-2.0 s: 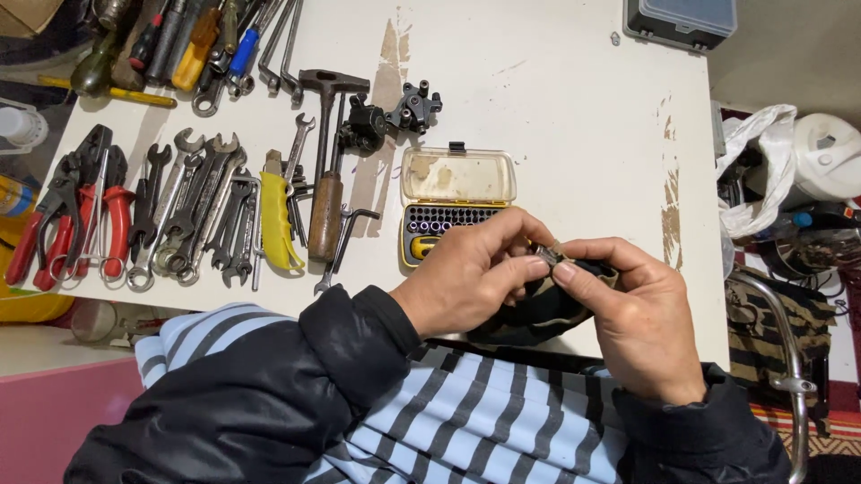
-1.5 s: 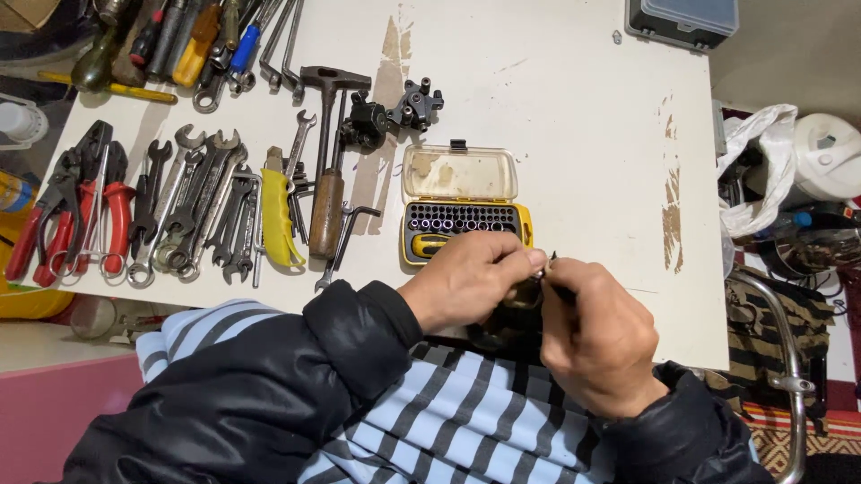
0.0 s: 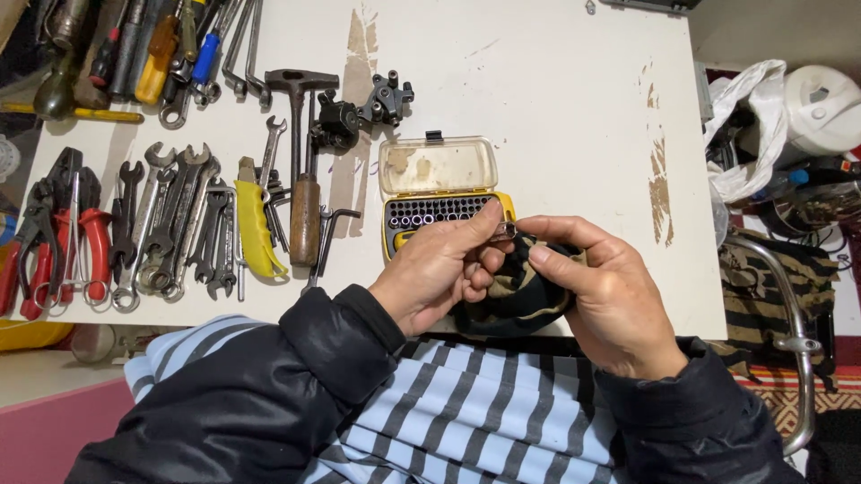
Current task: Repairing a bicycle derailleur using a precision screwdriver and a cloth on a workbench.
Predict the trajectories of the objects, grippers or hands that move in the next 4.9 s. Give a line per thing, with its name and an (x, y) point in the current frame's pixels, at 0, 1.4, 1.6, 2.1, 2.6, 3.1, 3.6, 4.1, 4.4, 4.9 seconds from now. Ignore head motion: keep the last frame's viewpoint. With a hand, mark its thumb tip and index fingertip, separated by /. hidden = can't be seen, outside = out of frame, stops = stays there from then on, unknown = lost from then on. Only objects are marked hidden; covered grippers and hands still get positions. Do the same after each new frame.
small metal socket: (506, 231) (492, 234) (492, 234) (496, 233) (494, 230) (488, 225) (485, 225) (495, 220) (501, 216) (502, 214)
left hand: (495, 200)/(512, 247) (487, 216)/(485, 239) (485, 212)/(489, 238) (487, 211)/(492, 232) (484, 203)/(491, 235) (479, 192)/(481, 238) (477, 191)/(494, 243) (512, 226)/(509, 224) (519, 229)/(520, 204) (519, 230)/(503, 211)
right hand: (531, 253)/(520, 226) (509, 247)/(496, 224) (508, 246)/(495, 224) (511, 246)/(498, 223) (509, 248)/(496, 224) (506, 251)/(497, 219) (519, 241)/(517, 227) (518, 238)/(521, 232) (512, 241)/(514, 237) (517, 236)/(519, 231)

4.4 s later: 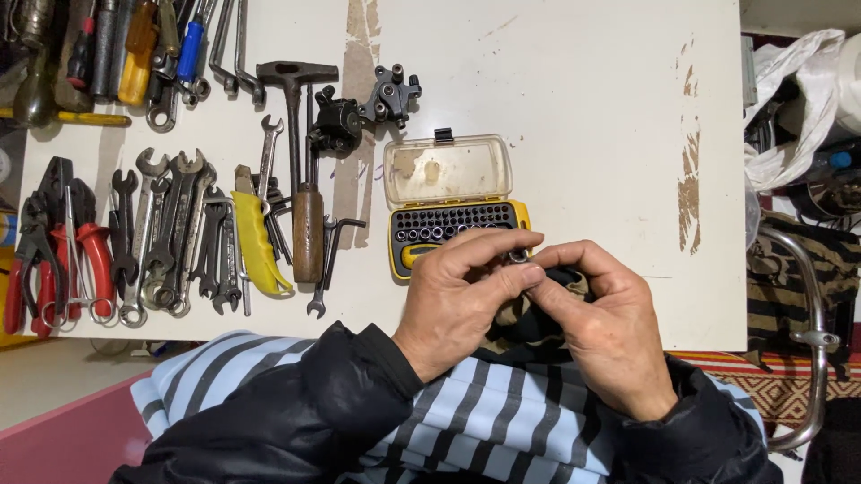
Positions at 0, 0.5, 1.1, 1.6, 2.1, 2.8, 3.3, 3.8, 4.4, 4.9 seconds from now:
camouflage cloth: (529, 317) (531, 316) (534, 318) (535, 320) (533, 316) (518, 324) (529, 301) (527, 302) (520, 306) (515, 329)
left hand: (537, 271)/(539, 240) (537, 270)/(520, 247) (527, 255)/(520, 261) (530, 268)/(517, 274) (519, 244)/(509, 268) (518, 258)/(500, 276) (509, 233)/(524, 258) (508, 238)/(528, 257) (508, 236)/(528, 256) (602, 222)/(602, 228)
right hand: (528, 276)/(531, 270) (534, 271)/(537, 264) (551, 276)/(542, 267) (541, 284)/(532, 275) (537, 281)/(531, 265) (535, 287)/(523, 278) (556, 265)/(551, 252) (557, 261)/(551, 250) (561, 264)/(545, 249) (653, 242)/(659, 218)

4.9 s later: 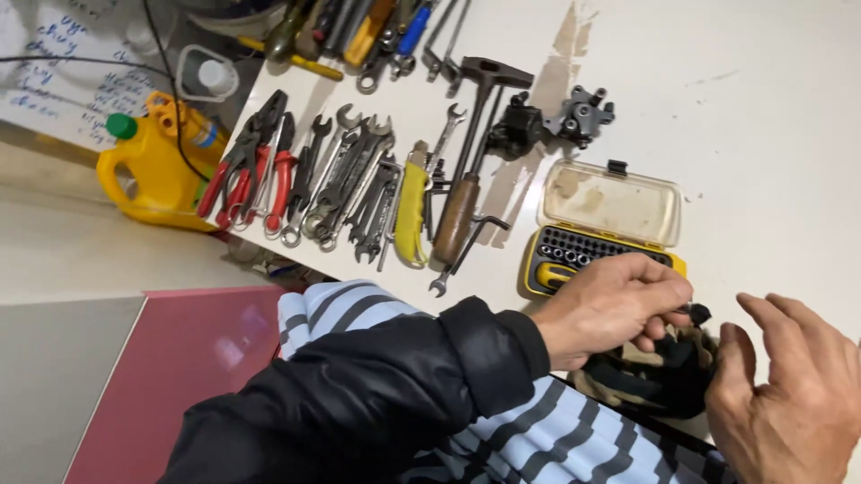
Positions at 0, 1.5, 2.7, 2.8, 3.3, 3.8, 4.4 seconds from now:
small metal socket: hidden hidden hidden hidden (581, 313) (598, 333) (599, 331)
blue-handled screwdriver: (417, 26) (323, 61) (580, 286) (605, 297) (731, 322) (813, 391) (777, 402)
left hand: (689, 289)/(685, 295) (329, 92)/(301, 94) (540, 315)/(514, 323) (567, 327)/(539, 329) (594, 332)/(605, 300) (619, 355)/(611, 321) (607, 349)/(592, 324)
right hand: (736, 320)/(747, 296) (613, 317)/(624, 298) (630, 298)/(654, 267) (653, 285)/(653, 260) (725, 311)/(707, 311) (673, 349)/(686, 350) (650, 356)/(663, 347)

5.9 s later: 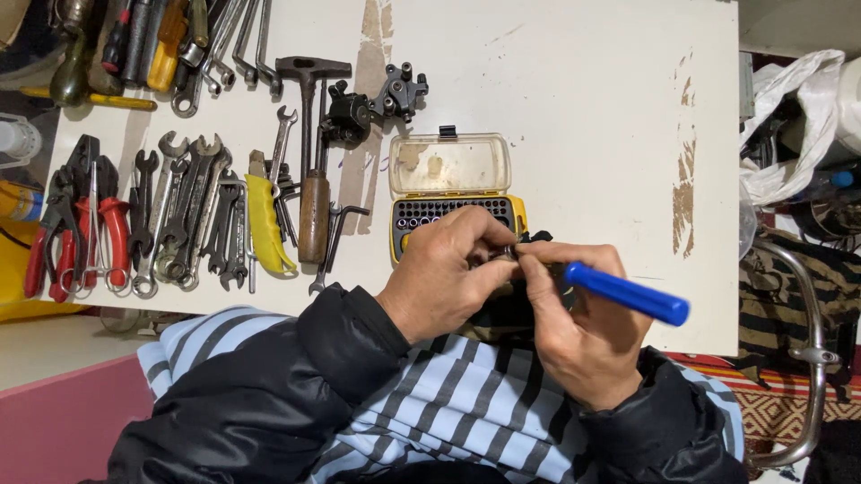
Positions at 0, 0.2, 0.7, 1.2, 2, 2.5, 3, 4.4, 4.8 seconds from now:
blue-handled screwdriver: (608, 286) (618, 283) (595, 286) (613, 284) (623, 280) (633, 281) (626, 300) (621, 290) (645, 279)
left hand: (511, 262)/(503, 250) (518, 262)/(507, 249) (505, 267)/(497, 255) (519, 269)/(505, 257) (519, 267)/(505, 251) (516, 266)/(522, 245) (509, 261)/(524, 242) (511, 264)/(513, 257) (515, 263)/(521, 256)
right hand: (525, 262)/(538, 248) (532, 260)/(542, 248) (520, 266)/(528, 257) (531, 262)/(539, 254) (536, 257)/(539, 257) (541, 258)/(549, 254) (540, 261)/(547, 254) (535, 265)/(542, 257) (552, 260)/(558, 258)

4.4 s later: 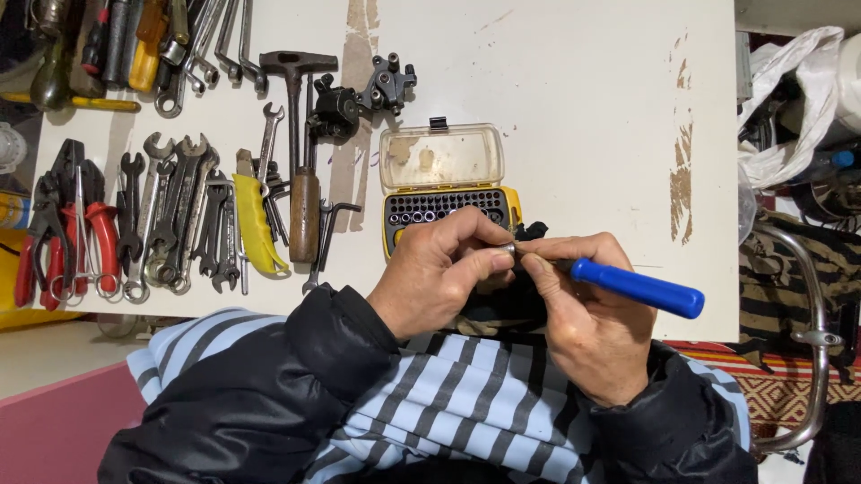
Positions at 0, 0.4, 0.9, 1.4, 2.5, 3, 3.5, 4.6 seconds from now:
blue-handled screwdriver: (618, 281) (642, 269) (648, 259) (637, 270) (647, 268) (644, 282) (648, 288) (651, 290)
right hand: (529, 258)/(536, 250) (546, 252)/(552, 250) (548, 256)/(554, 252) (540, 256)/(548, 256) (545, 257)/(556, 256) (541, 258)/(553, 257) (544, 262)/(560, 267) (546, 262)/(561, 278)

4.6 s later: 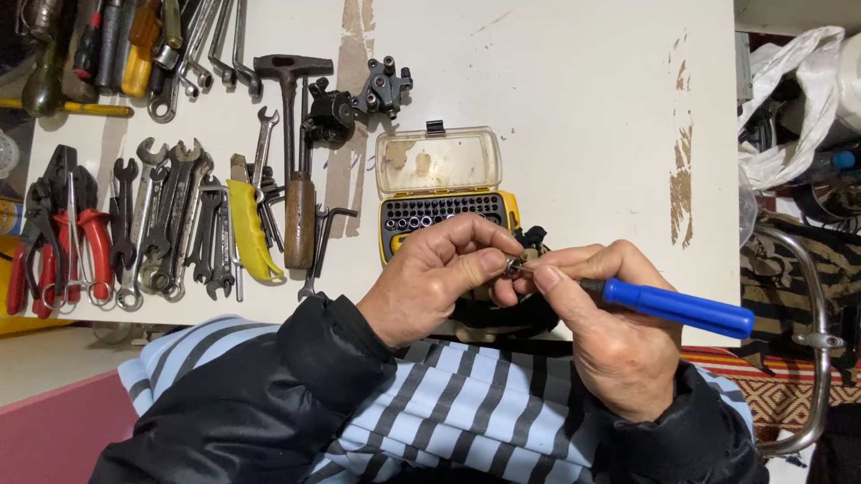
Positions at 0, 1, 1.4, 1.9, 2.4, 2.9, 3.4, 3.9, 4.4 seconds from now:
small metal socket: (514, 265) (502, 245) (500, 249) (513, 256) (515, 266) (519, 280) (522, 290) hidden hidden
blue-handled screwdriver: (652, 300) (663, 297) (635, 318) (639, 315) (640, 313) (650, 291) (653, 283) (641, 306) (636, 299)
left hand: (502, 258)/(516, 254) (491, 232)/(506, 235) (486, 230)/(507, 239) (503, 258)/(511, 244) (505, 269)/(511, 254) (512, 282)/(517, 269) (515, 291)/(523, 281) (509, 285)/(515, 275) (514, 279)/(519, 270)
right hand: (545, 270)/(560, 287) (552, 267)/(563, 270) (535, 272)/(545, 267) (539, 272)/(546, 270) (535, 279)/(544, 280) (537, 283)/(553, 295) (541, 289)/(560, 299) (531, 287)/(539, 294) (531, 283)/(539, 290)

